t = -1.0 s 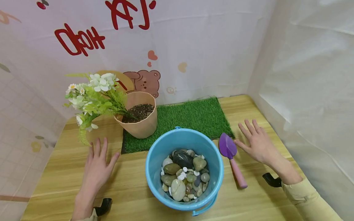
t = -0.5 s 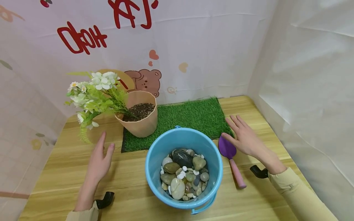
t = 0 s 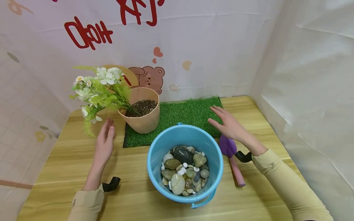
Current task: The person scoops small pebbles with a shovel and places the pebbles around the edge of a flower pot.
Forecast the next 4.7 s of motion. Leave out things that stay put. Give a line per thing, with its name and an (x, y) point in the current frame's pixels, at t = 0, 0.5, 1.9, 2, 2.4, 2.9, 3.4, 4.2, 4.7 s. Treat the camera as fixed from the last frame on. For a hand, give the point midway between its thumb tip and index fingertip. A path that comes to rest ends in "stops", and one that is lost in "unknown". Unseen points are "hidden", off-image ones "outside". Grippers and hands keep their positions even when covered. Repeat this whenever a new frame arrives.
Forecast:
peach flower pot with white flowers: (141, 110) (141, 110) (142, 110) (142, 110) (142, 111) (144, 106) (161, 106) (182, 109) (183, 110)
left hand: (110, 121) (113, 112) (121, 109) (121, 109) (121, 108) (124, 104) (142, 102) (163, 102) (164, 105)
right hand: (211, 113) (192, 103) (153, 96) (153, 97) (153, 97) (158, 93) (176, 94) (197, 98) (200, 98)

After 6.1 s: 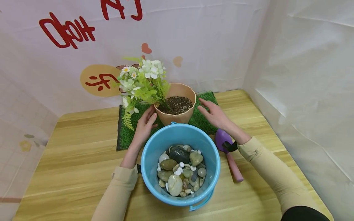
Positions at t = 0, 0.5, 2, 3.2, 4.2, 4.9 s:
purple shovel with pink handle: (227, 153) (227, 153) (227, 153) (232, 146) (221, 127) (203, 145)
left hand: (154, 109) (153, 118) (156, 136) (158, 139) stops
right hand: (199, 102) (211, 117) (232, 155) (237, 151) (227, 133) (211, 150)

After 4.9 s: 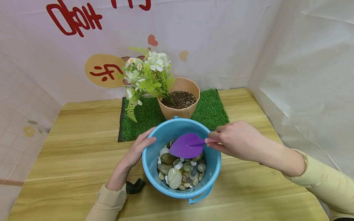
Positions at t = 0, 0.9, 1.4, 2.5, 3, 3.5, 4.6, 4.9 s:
purple shovel with pink handle: (204, 142) (201, 149) (196, 151) (194, 164) (193, 161) (191, 155) (202, 136) (207, 122)
large cream oval pebble: (175, 178) (175, 178) (175, 178) (175, 182) (170, 178) (162, 169) (165, 143) (172, 123)
small white pebble: (179, 166) (179, 166) (179, 166) (181, 177) (178, 175) (172, 168) (179, 143) (185, 125)
right hand: (213, 146) (211, 150) (208, 149) (200, 165) (198, 163) (195, 159) (205, 141) (211, 125)

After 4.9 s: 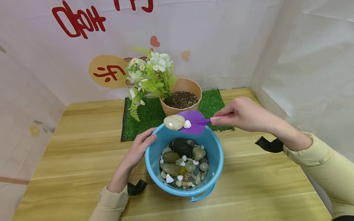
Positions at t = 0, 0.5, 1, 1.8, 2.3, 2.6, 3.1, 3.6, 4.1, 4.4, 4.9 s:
purple shovel with pink handle: (209, 121) (212, 102) (206, 93) (197, 89) (195, 82) (198, 82) (208, 91) (212, 103) (205, 128) (199, 139) (193, 143)
large cream oval pebble: (174, 122) (183, 98) (181, 89) (177, 90) (177, 97) stops
small white pebble: (188, 124) (193, 102) (191, 92) (185, 91) (182, 102) stops
right hand: (213, 124) (217, 106) (211, 96) (204, 90) (202, 84) (205, 85) (217, 94) (222, 110) (214, 132) (208, 141) (206, 140)

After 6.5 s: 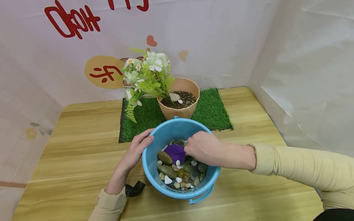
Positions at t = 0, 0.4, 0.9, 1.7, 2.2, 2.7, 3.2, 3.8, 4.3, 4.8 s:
purple shovel with pink handle: (184, 151) (184, 150) (185, 151) (192, 148) (204, 137) (212, 120) (211, 102) (207, 91) (206, 87) (206, 82)
large brown oval pebble: (165, 158) (164, 158) (162, 160) (165, 156) (175, 142) (183, 119) (186, 98) (186, 88) (185, 85) (184, 86)
small white pebble: (178, 163) (173, 164) (171, 165) (176, 163) (185, 150) (192, 128) (192, 105) (190, 94) (190, 91) (190, 91)
right hand: (193, 154) (190, 153) (193, 154) (196, 152) (208, 141) (216, 124) (219, 106) (212, 94) (209, 89) (212, 86)

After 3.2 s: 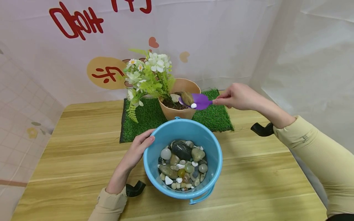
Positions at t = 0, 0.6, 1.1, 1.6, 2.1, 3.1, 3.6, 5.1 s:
purple shovel with pink handle: (212, 103) (208, 92) (207, 88) (207, 83) (204, 82) (213, 91) (213, 105) (194, 152)
large brown oval pebble: (188, 99) (187, 88) (186, 85) (185, 86) (183, 96) stops
small white pebble: (194, 106) (192, 94) (192, 91) (192, 91) (191, 100) stops
right hand: (220, 106) (213, 95) (210, 90) (213, 87) (211, 86) (223, 95) (223, 111) (203, 150)

